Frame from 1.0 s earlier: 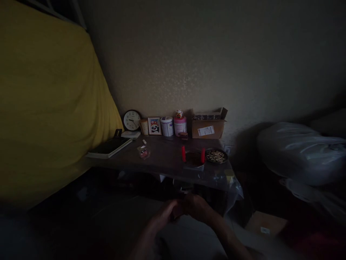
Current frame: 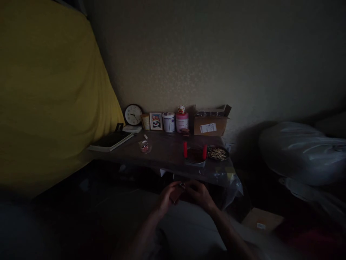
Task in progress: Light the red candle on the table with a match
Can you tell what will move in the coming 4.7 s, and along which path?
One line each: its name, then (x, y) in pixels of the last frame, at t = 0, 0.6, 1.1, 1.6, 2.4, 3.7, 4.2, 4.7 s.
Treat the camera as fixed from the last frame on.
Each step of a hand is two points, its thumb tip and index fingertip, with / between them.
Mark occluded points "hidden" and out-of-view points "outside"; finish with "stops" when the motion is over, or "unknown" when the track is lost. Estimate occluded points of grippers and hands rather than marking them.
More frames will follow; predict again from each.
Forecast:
right hand: (185, 186)/(184, 188) (181, 190)/(181, 193) (182, 187)/(182, 188) (176, 199)/(173, 196) (183, 190)/(183, 190) stops

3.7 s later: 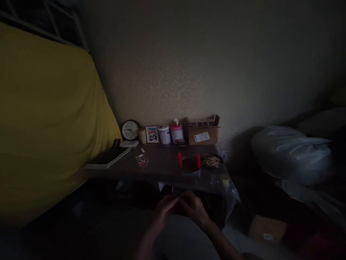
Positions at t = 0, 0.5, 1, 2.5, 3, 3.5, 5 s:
small matchbox: (177, 202) (175, 202) (176, 201) (173, 198) stops
right hand: (181, 199)/(180, 199) (181, 199)/(180, 199) (181, 200)/(179, 199) (184, 191)/(183, 193) (185, 192)/(183, 194) (187, 190)/(185, 191) (180, 197)/(176, 195)

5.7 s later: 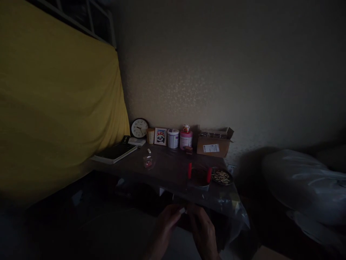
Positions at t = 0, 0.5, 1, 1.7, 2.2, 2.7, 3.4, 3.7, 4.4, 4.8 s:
small matchbox: (182, 211) (182, 208) (185, 206) (174, 199) (174, 195) (175, 200) (178, 203) stops
wooden matchstick: (187, 210) (187, 210) (199, 201) (207, 196) (205, 194) (203, 194) (202, 193) (199, 189) (196, 174) (195, 171)
left hand: (180, 211)/(184, 207) (179, 208)/(183, 204) (180, 206)/(182, 204) (172, 198)/(174, 196) (175, 192)/(176, 190) (176, 197)/(177, 195) (179, 199)/(179, 199) stops
right hand: (192, 215)/(187, 211) (195, 211)/(191, 207) (201, 204)/(198, 200) (210, 199)/(208, 197) (211, 199)/(208, 198) (209, 197)/(207, 197) (208, 196)/(207, 196) (205, 193)/(205, 193) (202, 176)/(202, 177) (200, 173)/(199, 175)

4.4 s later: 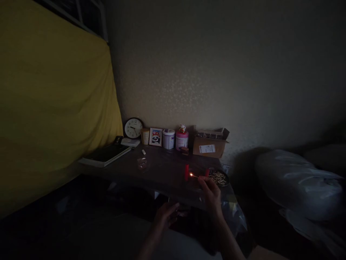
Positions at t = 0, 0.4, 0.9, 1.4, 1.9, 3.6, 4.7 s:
wooden matchstick: (194, 176) (192, 174) (192, 168) (191, 164) (190, 165) hidden hidden
right hand: (200, 179)/(199, 180) (198, 176)/(197, 177) (197, 169)/(196, 172) (195, 165)/(194, 168) (194, 165)/(193, 167) (249, 183)/(241, 187) (215, 186)/(215, 187)

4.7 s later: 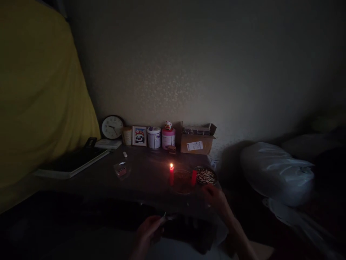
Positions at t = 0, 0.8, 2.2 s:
left hand: (162, 218)/(162, 218) (165, 228)/(163, 226) (166, 227)/(165, 222)
right hand: (203, 189)/(203, 190) (166, 230)/(164, 226) (167, 228)/(165, 226)

